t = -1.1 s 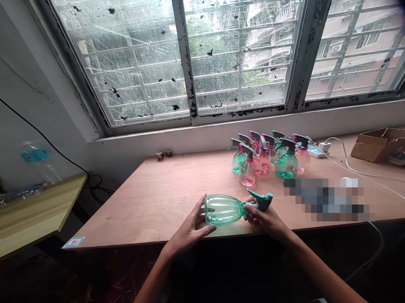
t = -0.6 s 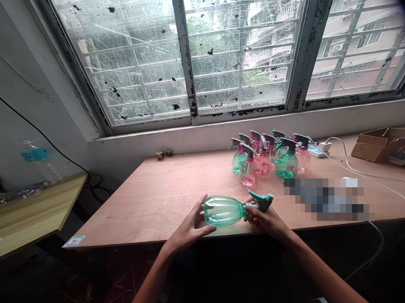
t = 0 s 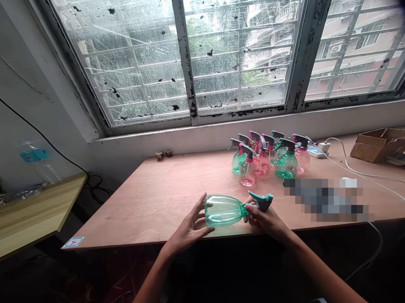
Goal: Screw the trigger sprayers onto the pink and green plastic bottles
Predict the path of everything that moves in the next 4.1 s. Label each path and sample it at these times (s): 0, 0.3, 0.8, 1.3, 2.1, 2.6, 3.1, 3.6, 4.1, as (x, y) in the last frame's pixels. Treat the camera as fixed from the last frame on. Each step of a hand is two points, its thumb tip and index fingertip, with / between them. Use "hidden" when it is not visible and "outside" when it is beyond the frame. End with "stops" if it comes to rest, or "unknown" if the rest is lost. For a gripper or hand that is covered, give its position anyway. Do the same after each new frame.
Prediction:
green spray bottle with teal trigger: (228, 210) (228, 214) (225, 218) (218, 228) (231, 223) (239, 205) (273, 177) (273, 173) (273, 173)
left hand: (214, 230)/(205, 194) (214, 231)/(209, 197) (209, 235)/(209, 196) (189, 207)/(205, 209) (226, 246)/(216, 211) (207, 215)/(208, 201) (186, 211)/(183, 199) stops
right hand: (245, 205)/(245, 209) (247, 204)/(245, 210) (245, 211)/(244, 215) (237, 224)/(237, 229) (254, 219)/(253, 192) (238, 217)/(243, 189) (269, 181)/(284, 168) (253, 206)/(253, 193) (253, 207)/(252, 197)

